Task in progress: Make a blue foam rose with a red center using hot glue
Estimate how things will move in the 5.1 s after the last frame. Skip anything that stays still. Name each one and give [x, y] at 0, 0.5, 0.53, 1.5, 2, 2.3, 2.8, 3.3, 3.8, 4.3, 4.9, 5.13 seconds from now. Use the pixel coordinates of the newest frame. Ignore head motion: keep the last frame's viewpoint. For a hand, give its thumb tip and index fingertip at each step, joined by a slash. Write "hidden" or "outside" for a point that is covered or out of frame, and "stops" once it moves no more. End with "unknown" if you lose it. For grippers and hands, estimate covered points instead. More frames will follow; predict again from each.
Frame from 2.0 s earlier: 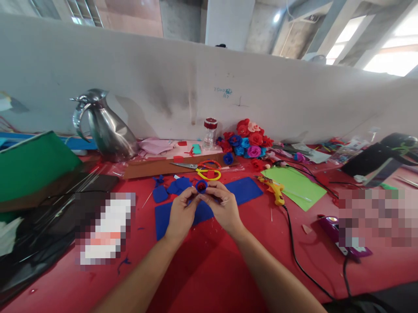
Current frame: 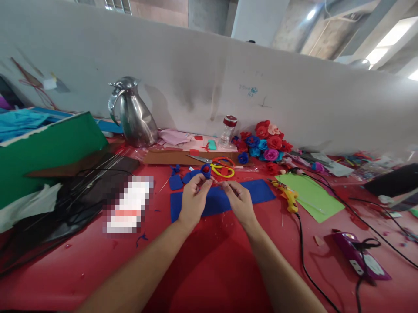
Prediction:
blue foam rose with red center: [206, 171] [225, 181] [224, 182] [231, 188] [248, 208] [255, 210] [257, 212] [249, 205] [273, 232] [266, 222] [258, 215] [254, 213]
left hand: [213, 181]/[214, 183] [215, 192]/[218, 194] [214, 192]/[218, 194] [218, 199]/[223, 199] [222, 208]/[230, 209] [228, 211]/[234, 210] [230, 211]/[237, 212] [223, 208]/[232, 206] [242, 226]/[247, 224] [237, 219]/[243, 220] [229, 215]/[238, 211] [226, 213]/[235, 210]

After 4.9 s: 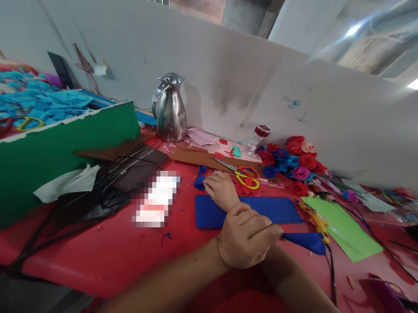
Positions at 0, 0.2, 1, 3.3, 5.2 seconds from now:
blue foam rose with red center: [312, 243] [310, 240] [236, 170] [233, 169] [265, 240]
blue foam petal: [215, 182] [213, 181] hidden [250, 198] [259, 210]
yellow hot glue gun: [318, 222] [318, 222] [318, 222] [318, 222] [368, 236]
left hand: [271, 234]/[281, 231] [272, 231]/[280, 230] [238, 186]/[237, 187] [254, 193]/[241, 184] [264, 234]/[260, 232]

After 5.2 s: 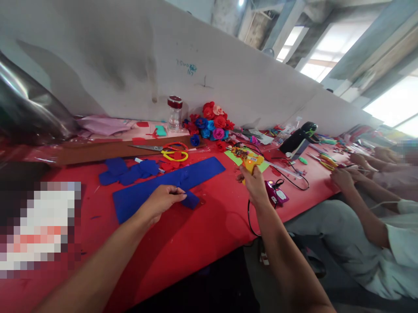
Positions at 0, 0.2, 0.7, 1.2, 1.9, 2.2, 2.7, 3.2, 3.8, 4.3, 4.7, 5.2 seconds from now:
blue foam rose with red center: [191, 201] [190, 202] [188, 205] [188, 205] [189, 206] [188, 206] [187, 198] [181, 188] [168, 162] stops
blue foam petal: [186, 179] [186, 179] [186, 179] [186, 179] [186, 179] [186, 179] [186, 179] [186, 179] [179, 175] [182, 164] [181, 163] [177, 164]
yellow hot glue gun: [250, 163] [245, 170] [219, 207] [215, 206] [217, 205] [218, 204] [230, 173] [226, 163] stops
left hand: [190, 196]/[186, 197] [187, 197]/[187, 198] [184, 200]/[185, 202] [184, 201]/[186, 201] [184, 204]/[186, 201] [184, 204]/[186, 202] [183, 196]/[183, 196] [176, 183]/[181, 184] [172, 176]/[172, 175] [173, 168]/[168, 179] [174, 172]/[170, 178] [176, 172]/[170, 180]
right hand: [239, 165]/[242, 166] [233, 179]/[233, 177] [217, 219]/[229, 232] [214, 217]/[220, 223] [215, 214]/[220, 218] [217, 213]/[221, 217] [225, 188]/[231, 184] [227, 165]/[228, 162] [179, 177]/[178, 182] [188, 158]/[187, 163] [187, 159]/[187, 163] [183, 161]/[182, 165]

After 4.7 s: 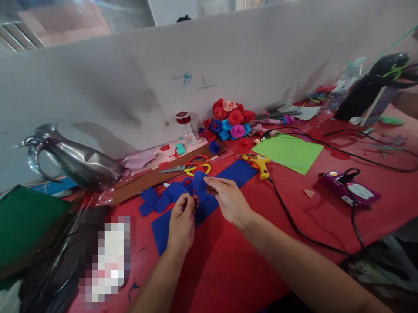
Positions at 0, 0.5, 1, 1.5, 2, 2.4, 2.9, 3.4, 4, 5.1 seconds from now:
right hand: [203, 179]/[204, 183] [199, 183]/[200, 187] [199, 183]/[200, 188] [198, 184]/[198, 191] [200, 190]/[197, 188] [193, 197]/[189, 193] [188, 200]/[189, 194] [197, 187]/[202, 184] [190, 201]/[191, 195] [190, 199]/[190, 192]

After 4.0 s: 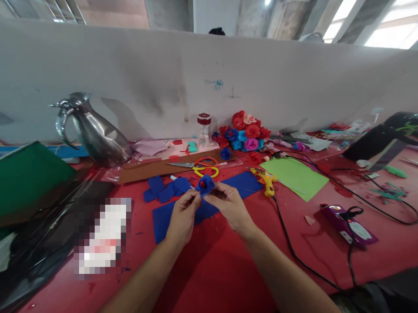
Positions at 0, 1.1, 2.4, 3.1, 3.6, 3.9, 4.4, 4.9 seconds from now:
blue foam rose with red center: [206, 184] [207, 185] [206, 188] [214, 200] [212, 198] [208, 192] [208, 189] [202, 187]
left hand: [203, 195]/[203, 201] [203, 197]/[199, 191] [202, 196]/[201, 191] [209, 204]/[208, 206] [207, 204]/[207, 205] [205, 200]/[203, 200] [206, 200]/[204, 199] [201, 198]/[201, 197]
right hand: [202, 198]/[203, 192] [202, 196]/[203, 189] [200, 200]/[203, 193] [211, 189]/[212, 196] [215, 189]/[213, 188] [218, 184]/[220, 197] [215, 188]/[218, 197] [204, 200]/[207, 205]

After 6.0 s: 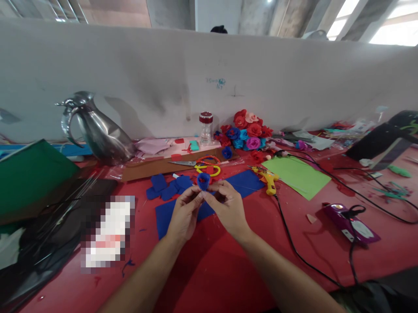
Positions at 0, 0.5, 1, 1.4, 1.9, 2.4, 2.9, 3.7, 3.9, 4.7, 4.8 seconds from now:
blue foam rose with red center: [204, 181] [201, 183] [201, 183] [199, 186] [202, 181] [204, 179] [201, 178] [195, 175] [192, 173] stops
yellow hot glue gun: [268, 179] [268, 179] [268, 179] [268, 179] [268, 179] [268, 179] [268, 179] [269, 175] [284, 152] [221, 177] [217, 180]
left hand: [206, 194]/[202, 193] [198, 193]/[192, 190] [197, 191]/[195, 190] [206, 196]/[202, 189] [204, 194]/[204, 187] [208, 196]/[203, 188] [205, 194]/[200, 190] [196, 188]/[193, 188] [195, 186]/[192, 185] stops
right hand: [204, 193]/[203, 193] [202, 194]/[201, 195] [203, 194]/[202, 196] [206, 194]/[200, 195] [203, 194]/[202, 192] [205, 191]/[204, 194] [209, 193]/[206, 191] [269, 181]/[273, 180] [271, 170]/[270, 168] [214, 187]/[212, 186] [211, 189]/[209, 186]

